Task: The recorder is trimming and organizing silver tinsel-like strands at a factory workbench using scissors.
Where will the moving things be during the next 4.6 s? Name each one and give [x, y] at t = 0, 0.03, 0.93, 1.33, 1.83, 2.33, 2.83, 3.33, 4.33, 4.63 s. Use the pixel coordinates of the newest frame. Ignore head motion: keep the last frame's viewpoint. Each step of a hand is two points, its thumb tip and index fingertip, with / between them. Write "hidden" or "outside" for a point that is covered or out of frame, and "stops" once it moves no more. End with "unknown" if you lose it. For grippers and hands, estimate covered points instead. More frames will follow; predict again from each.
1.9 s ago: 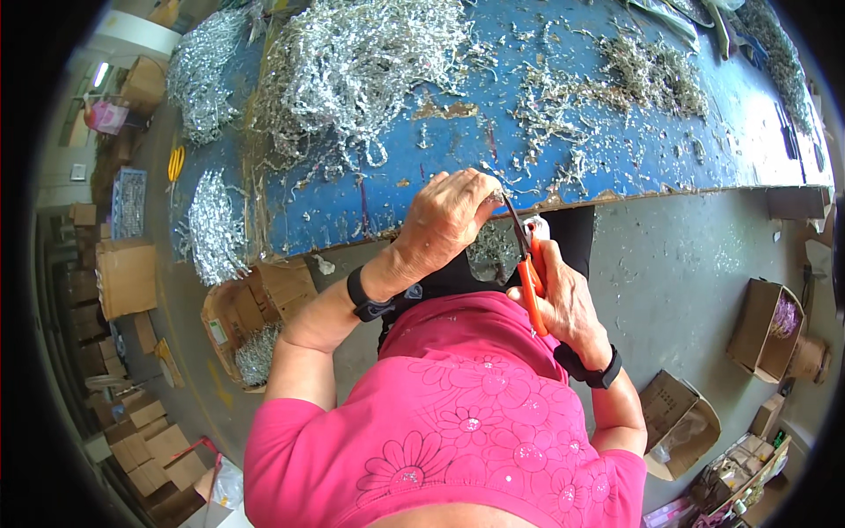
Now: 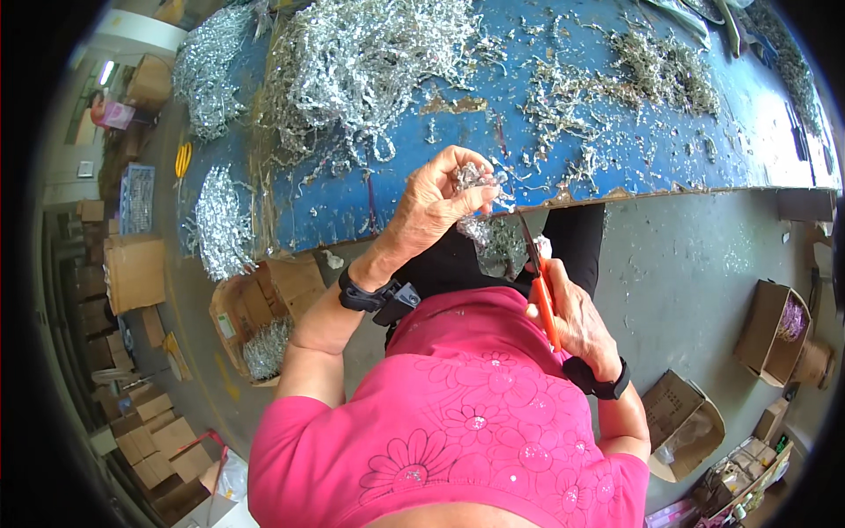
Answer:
red-handled scissors: [540, 272] [540, 273] [535, 267] [535, 263] [534, 261] [539, 281] [532, 263] [617, 167] [615, 150] [615, 150]
silver tinsel bundle: [474, 198] [474, 199] [475, 217] [475, 215] [476, 222] [462, 208] [472, 215] [436, 170] [447, 169] [443, 165]
left hand: [490, 189]/[489, 174] [491, 191]/[489, 174] [495, 204]/[495, 180] [491, 204]/[491, 182] [493, 208]/[493, 189] [472, 189]/[470, 166] [482, 201]/[480, 180] [456, 166]/[456, 151] [380, 184]/[381, 174] [369, 170]/[372, 155]
right hand: [518, 310]/[540, 272] [518, 310]/[540, 272] [516, 305]/[547, 253] [513, 300]/[549, 252] [519, 287]/[547, 250] [516, 308]/[540, 264] [513, 290]/[533, 262] [621, 193]/[638, 154] [525, 176]/[518, 148] [534, 175]/[524, 150]

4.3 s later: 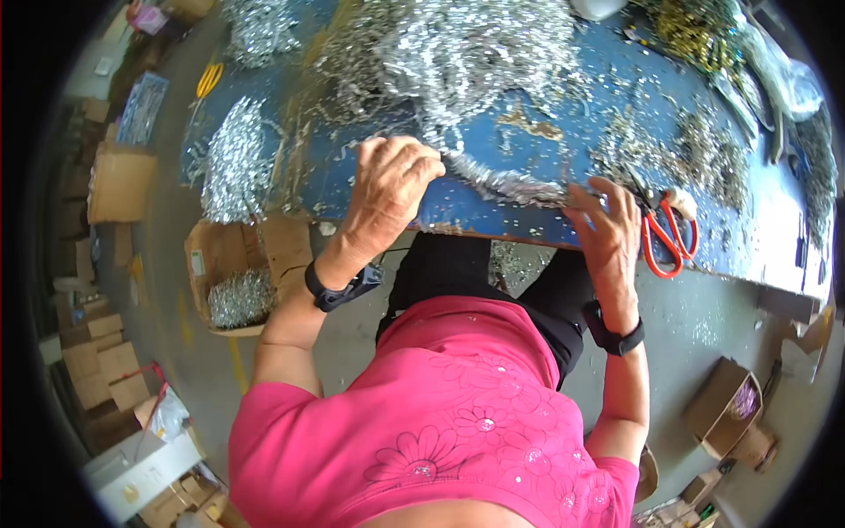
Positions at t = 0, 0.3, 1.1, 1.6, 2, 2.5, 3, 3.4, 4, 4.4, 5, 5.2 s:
silver tinsel bundle: [508, 185] [506, 179] [495, 201] [498, 201] [493, 204] [484, 201] [496, 206] [505, 203] [497, 200] [487, 153] [275, 114] [235, 166]
left hand: [433, 175]/[441, 167] [426, 157]/[437, 144] [421, 194]/[421, 190] [410, 195]/[412, 188] [408, 195]/[409, 189] [412, 194]/[414, 187] [404, 197]/[405, 191] [441, 202]/[447, 168] [534, 208]/[545, 195] [506, 141]/[509, 143] [235, 103]/[250, 80] [212, 180]/[204, 163]
right hand: [573, 213]/[577, 187] [581, 215]/[581, 190] [570, 223]/[571, 197] [593, 224]/[599, 201] [567, 218]/[573, 195] [551, 230]/[555, 192] [585, 226]/[587, 207] [616, 246]/[625, 233] [643, 263]/[652, 251] [636, 262]/[642, 250] [641, 248]/[641, 235] [648, 243]/[648, 229]

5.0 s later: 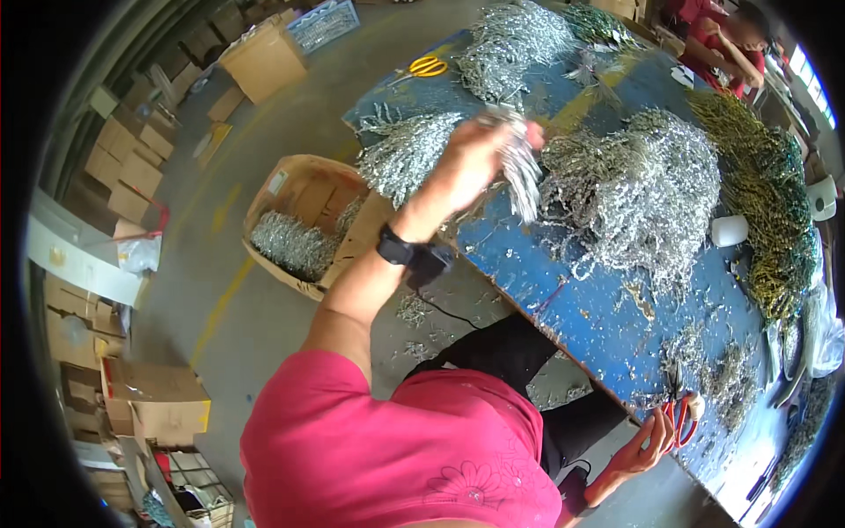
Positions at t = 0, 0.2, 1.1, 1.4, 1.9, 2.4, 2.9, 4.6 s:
silver tinsel bundle: [519, 165] [434, 159] hidden hidden hidden hidden hidden hidden
silver tinsel bundle: hidden hidden [609, 218] [607, 257] [603, 297] [676, 409] [575, 402] [567, 365]
left hand: [507, 132]/[525, 127] [415, 152]/[416, 133] [607, 245]/[604, 245] [585, 291]/[591, 289] [582, 304]/[587, 292] [561, 189]/[579, 180] [575, 404]/[601, 393] [562, 366]/[569, 358]
right hand: [654, 420]/[660, 411] [661, 419]/[667, 410] [643, 417]/[651, 410] [592, 372]/[613, 349] [595, 339]/[602, 328] [673, 430]/[675, 428] [589, 397]/[622, 384] unknown

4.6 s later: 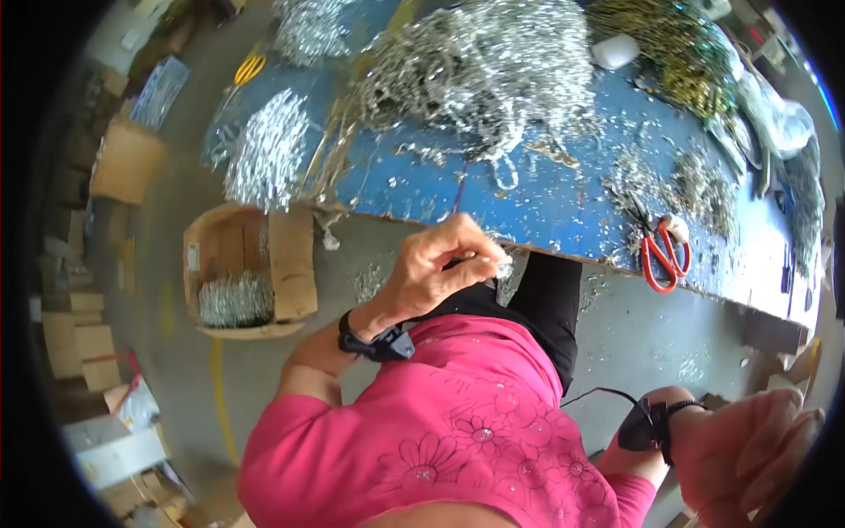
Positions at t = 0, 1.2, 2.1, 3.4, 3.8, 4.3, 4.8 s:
silver tinsel bundle: [496, 265] [486, 278] [493, 271] [510, 219] [520, 221] stops
left hand: [491, 269]/[494, 257] [476, 281]/[477, 270] [474, 262]/[477, 246] [432, 209]/[437, 202] [433, 207]/[438, 203] [429, 205]/[434, 198] [431, 203]/[437, 187]

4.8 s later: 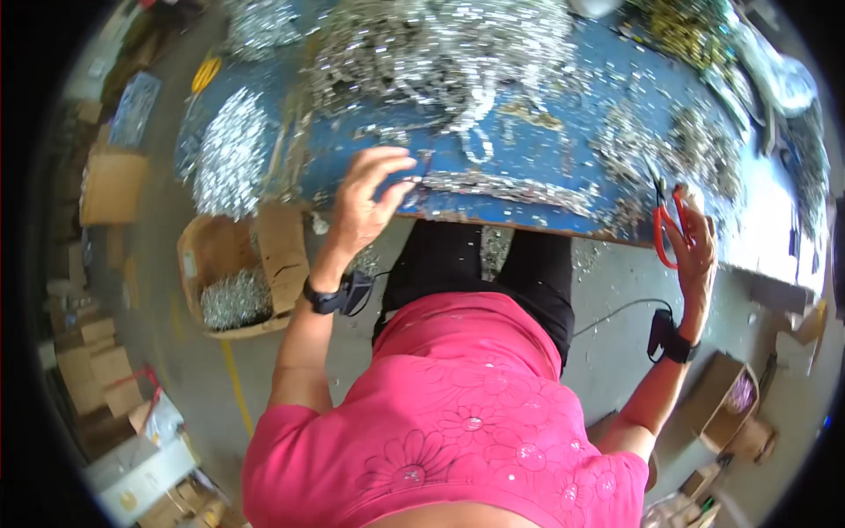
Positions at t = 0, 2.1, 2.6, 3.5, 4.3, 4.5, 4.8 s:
red-handled scissors: [667, 214] [572, 291] [574, 295] [577, 299] [567, 292] stops
silver tinsel bundle: [506, 190] [543, 232] [536, 242] [542, 239] [524, 233] [523, 233] [541, 227]
left hand: [405, 181]/[408, 163] [578, 230]/[553, 242] [573, 242]/[566, 254] [563, 235]/[553, 235] [557, 226]/[571, 212] [557, 225]/[571, 211] [547, 217]/[574, 204]
right hand: [674, 228]/[685, 208] [548, 297]/[569, 281] [543, 313]/[568, 275] [543, 317]/[574, 277] [535, 305]/[565, 275] [544, 297]/[566, 287] [539, 313]/[566, 284]

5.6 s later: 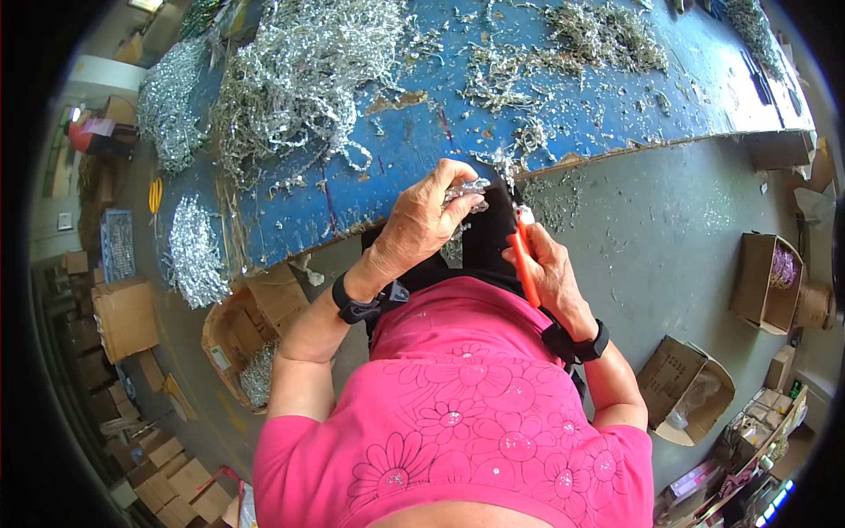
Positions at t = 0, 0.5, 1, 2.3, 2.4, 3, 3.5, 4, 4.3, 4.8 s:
silver tinsel bundle: [466, 197] [457, 201] [448, 193] [445, 201] [445, 202] [443, 213] [447, 219] [451, 216] [451, 217] [441, 228]
left hand: [466, 194]/[471, 174] [454, 188]/[460, 179] [456, 192]/[448, 187] [453, 189]/[447, 186] [454, 189]/[450, 187] [450, 190]/[453, 190] [458, 198]/[458, 199] [462, 203]/[461, 203] [463, 202]/[461, 202] [429, 176]/[461, 204]
right hand: [504, 253]/[517, 238] [504, 270]/[517, 234] [495, 286]/[516, 240] [491, 284]/[519, 233] [491, 284]/[519, 233] [505, 282]/[526, 225] [499, 285]/[522, 232] [493, 289]/[519, 237] [499, 272]/[519, 233] [507, 268]/[527, 231]

